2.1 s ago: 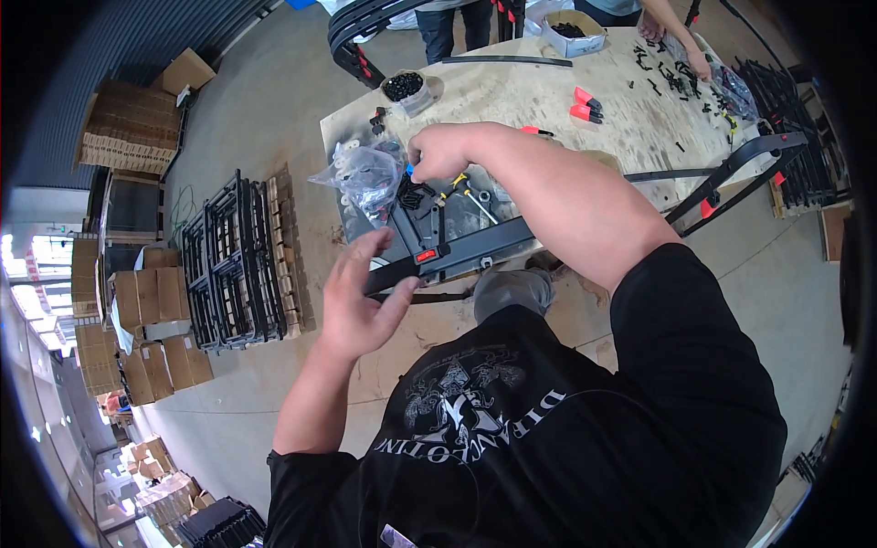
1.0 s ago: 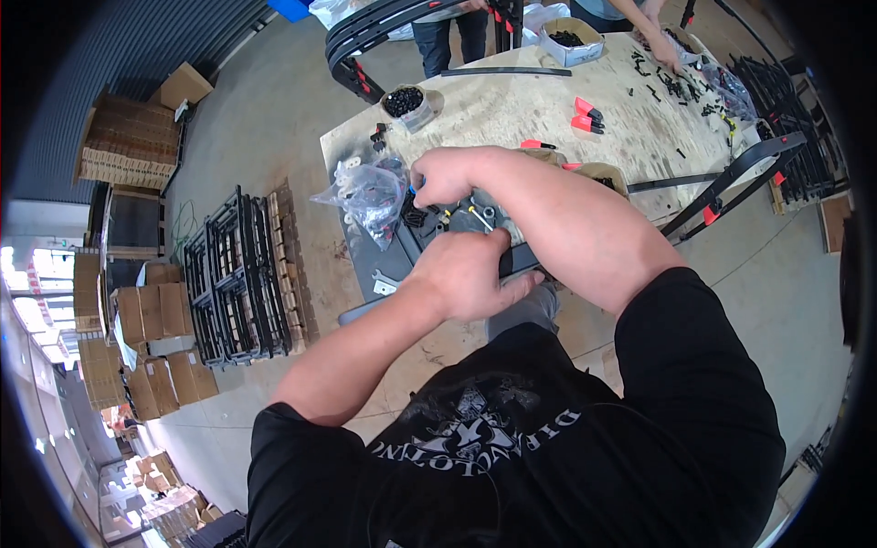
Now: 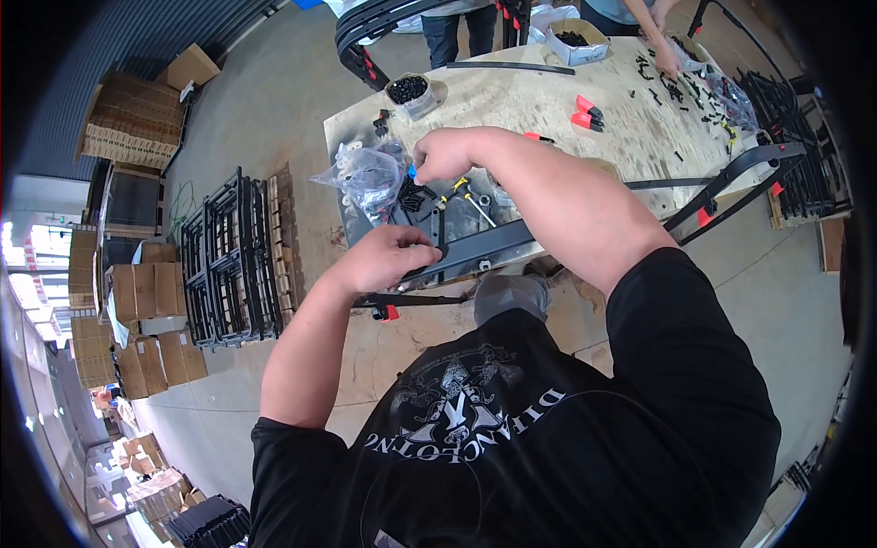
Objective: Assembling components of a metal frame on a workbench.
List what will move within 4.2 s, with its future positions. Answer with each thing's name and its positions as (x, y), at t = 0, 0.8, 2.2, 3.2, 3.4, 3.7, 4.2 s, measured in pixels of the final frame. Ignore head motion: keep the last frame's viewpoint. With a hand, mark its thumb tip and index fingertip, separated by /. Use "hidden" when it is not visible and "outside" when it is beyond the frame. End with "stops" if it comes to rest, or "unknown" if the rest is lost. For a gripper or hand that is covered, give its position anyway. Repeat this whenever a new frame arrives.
black metal frame with red latches: (458, 251) (458, 251) (449, 249) (570, 285) (652, 279) (723, 225) (753, 187)
left hand: (437, 255)/(432, 256) (427, 258)/(434, 243) (373, 273)/(368, 276) (462, 293)/(459, 307) (657, 304)/(640, 322) (762, 269)/(745, 290) (771, 231)/(755, 241)
right hand: (422, 185)/(425, 174) (426, 182)/(431, 172) (437, 172)/(449, 167) (721, 305)/(710, 295) (763, 282)/(749, 288) (833, 264)/(822, 259) (747, 388)/(741, 390)

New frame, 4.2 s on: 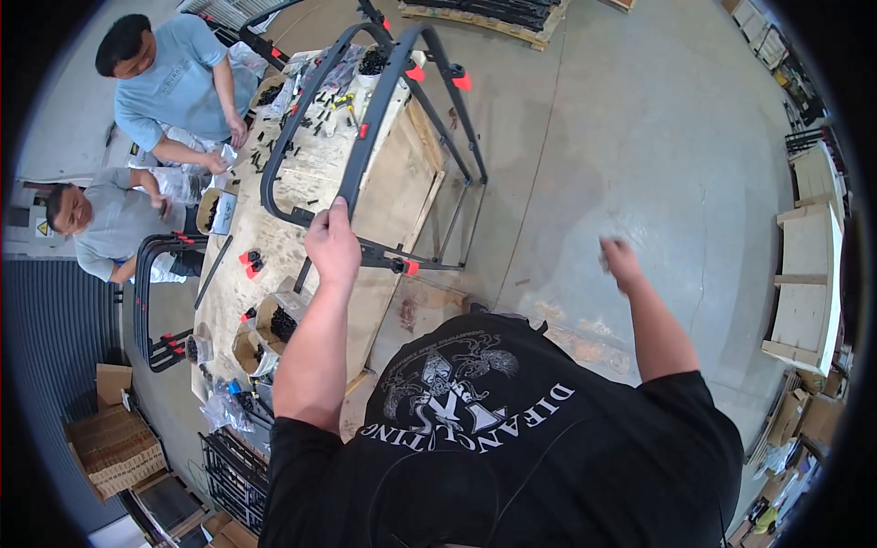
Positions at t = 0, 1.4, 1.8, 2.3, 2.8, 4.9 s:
black metal frame with red latches: (364, 136) (382, 192) stops
black metal frame: hidden hidden hidden hidden (241, 540) (273, 547)
left hand: (337, 201)/(347, 224) (410, 456)/(413, 462) (410, 462)/(418, 461) (448, 518)/(455, 515) (378, 538)/(383, 535) (290, 539)/(292, 540)
right hand: (602, 242)/(602, 248) (533, 271)/(540, 274) (427, 272)/(434, 271) (323, 432)/(326, 423) (277, 501)/(278, 495) (283, 515)/(284, 509)

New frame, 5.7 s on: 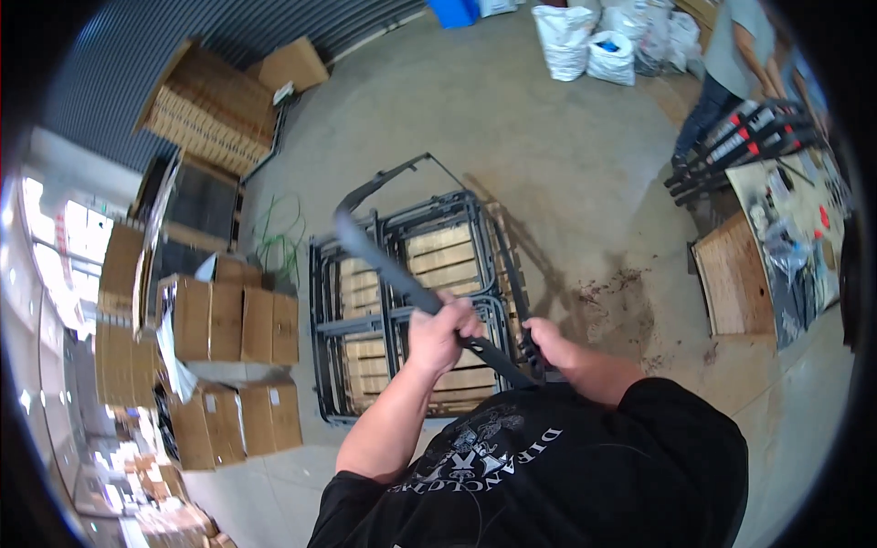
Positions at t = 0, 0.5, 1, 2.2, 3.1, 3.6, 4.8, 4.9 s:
black metal frame: (428, 301) (577, 342) (683, 521) (841, 341) hidden hidden hidden hidden
left hand: (464, 301)/(450, 311) (633, 378)/(615, 377) (710, 529)/(699, 530) unknown
right hand: (523, 325)/(520, 333) (586, 393)/(578, 397) (624, 541)/(616, 541) (632, 543)/(627, 544) unknown

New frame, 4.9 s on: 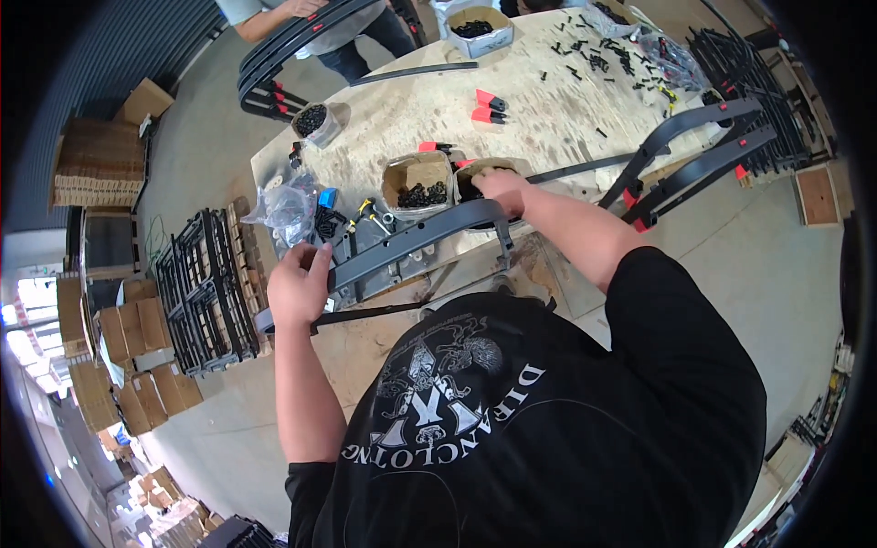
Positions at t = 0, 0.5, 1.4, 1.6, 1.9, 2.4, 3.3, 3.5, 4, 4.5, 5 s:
black metal frame: (391, 249) (383, 253) (365, 264) (368, 263) (372, 261) (398, 247) (388, 252) (384, 260) stops
handful of black bolts: hidden hidden hidden hidden (485, 183) (504, 191) (519, 204) hidden hidden hidden hidden
left hand: (320, 252)/(312, 257) (326, 253)/(318, 263) (326, 254)/(316, 263) (326, 253)/(316, 263) (325, 254)/(315, 264) (322, 254)/(313, 263) (325, 257)/(317, 264) (346, 244)/(338, 241) (419, 198)/(443, 185) (416, 196)/(430, 194) (406, 184)/(412, 186)
right hand: (482, 204)/(480, 189) (479, 200)/(476, 185) (482, 206)/(483, 195) (482, 203)/(486, 195) (484, 196)/(486, 192) (498, 177)/(491, 178) (513, 193)/(501, 190) (549, 213)/(543, 212) (588, 379)/(585, 370) (561, 415)/(561, 411) (571, 359)/(570, 358)

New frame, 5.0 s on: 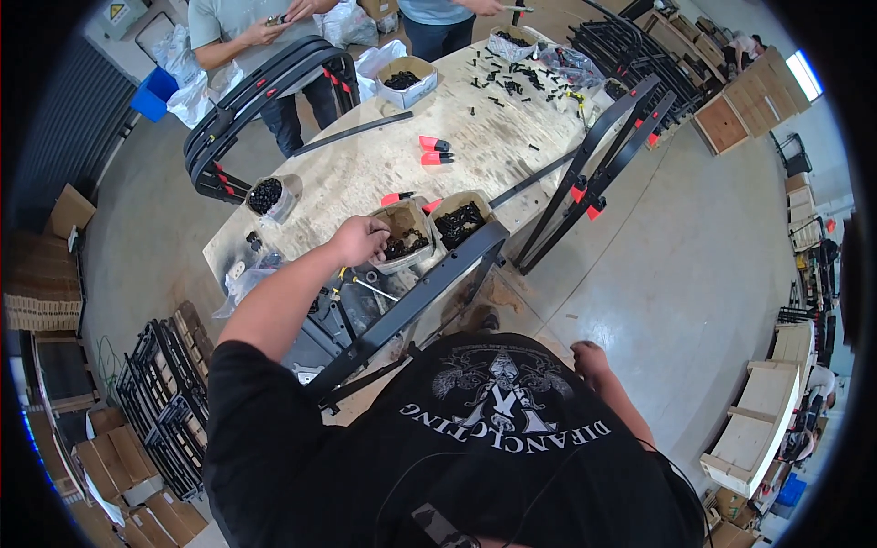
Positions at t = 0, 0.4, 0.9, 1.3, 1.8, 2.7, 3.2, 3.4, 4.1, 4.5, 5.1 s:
black metal frame: (400, 312) (400, 312) (421, 294) (419, 307) (404, 310) (367, 299) stops
red and black plastic latch: (434, 144) (434, 144) (434, 144) (428, 143) (453, 133) (538, 348) (426, 310) (416, 287) (491, 323) (511, 309) (512, 293)
red and black plastic latch: (437, 159) (437, 159) (437, 159) (428, 160) (457, 152) (518, 348) (424, 320) (415, 296) (430, 276) stops
handful of black bolts: hidden hidden hidden hidden hidden hidden hidden hidden (531, 286) (526, 276) (523, 271)
small black nuts: (377, 236) (345, 274) hidden hidden hidden hidden hidden hidden hidden hidden hidden
left hand: (386, 237)/(390, 238) (346, 259)/(353, 259) (362, 290)/(356, 312) (361, 294)/(359, 314) (356, 297)/(355, 315) (497, 317)/(527, 320) (417, 297)/(420, 299) (403, 274)/(403, 278) (481, 303)/(482, 311) (505, 306)/(506, 300) (514, 286)/(504, 289)
right hand: (573, 347)/(571, 347) (538, 256)/(541, 259) (469, 180)/(467, 175) (437, 162)/(433, 143) (457, 158)/(446, 157) (550, 337)/(522, 319) (583, 299)/(577, 283) (588, 300)/(584, 286) (527, 278)/(525, 283) (519, 261)/(520, 267) (511, 262)/(509, 263)

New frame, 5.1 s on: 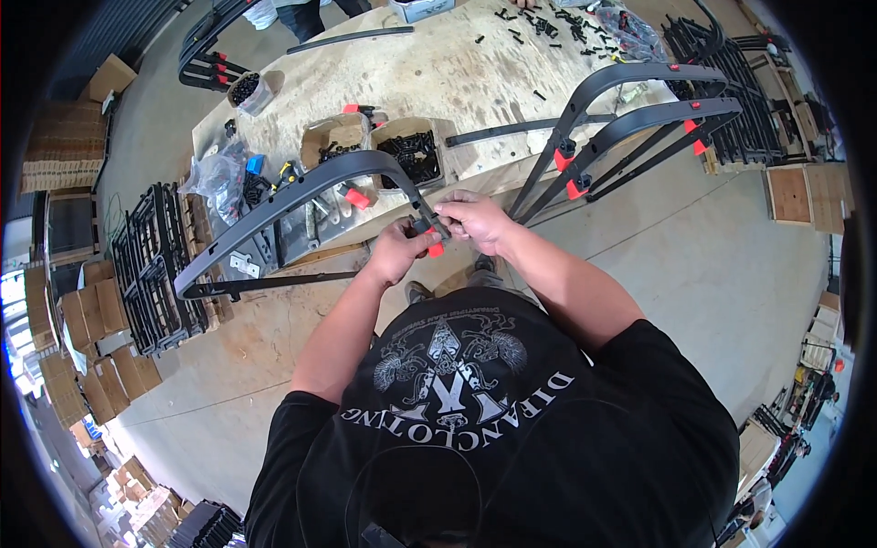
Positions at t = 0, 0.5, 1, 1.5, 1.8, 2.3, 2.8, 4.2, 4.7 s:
red and black plastic latch: (432, 242) (433, 243) (432, 230) (429, 228) (429, 226) (430, 225) (417, 211) stops
handful of black bolts: (451, 223) (451, 207) (435, 199) (431, 198) (428, 200) hidden hidden hidden hidden
small black nuts: hidden hidden hidden hidden hidden hidden (399, 247) (389, 220) (407, 212)
left hand: (437, 236)/(430, 236) (438, 232)/(424, 235) (437, 222)/(424, 221) (436, 220)/(427, 215) (430, 219)/(430, 220) (431, 218)/(429, 225) (377, 215)/(414, 223) (398, 213)/(401, 214) (404, 198)/(407, 219)
right hand: (438, 209)/(439, 209) (447, 195)/(442, 194) (432, 190)/(429, 192) (430, 190)/(429, 192) (423, 193)/(423, 197) (426, 191)/(426, 198) (426, 240)/(424, 226) (428, 208)/(433, 205) (423, 205)/(434, 201)

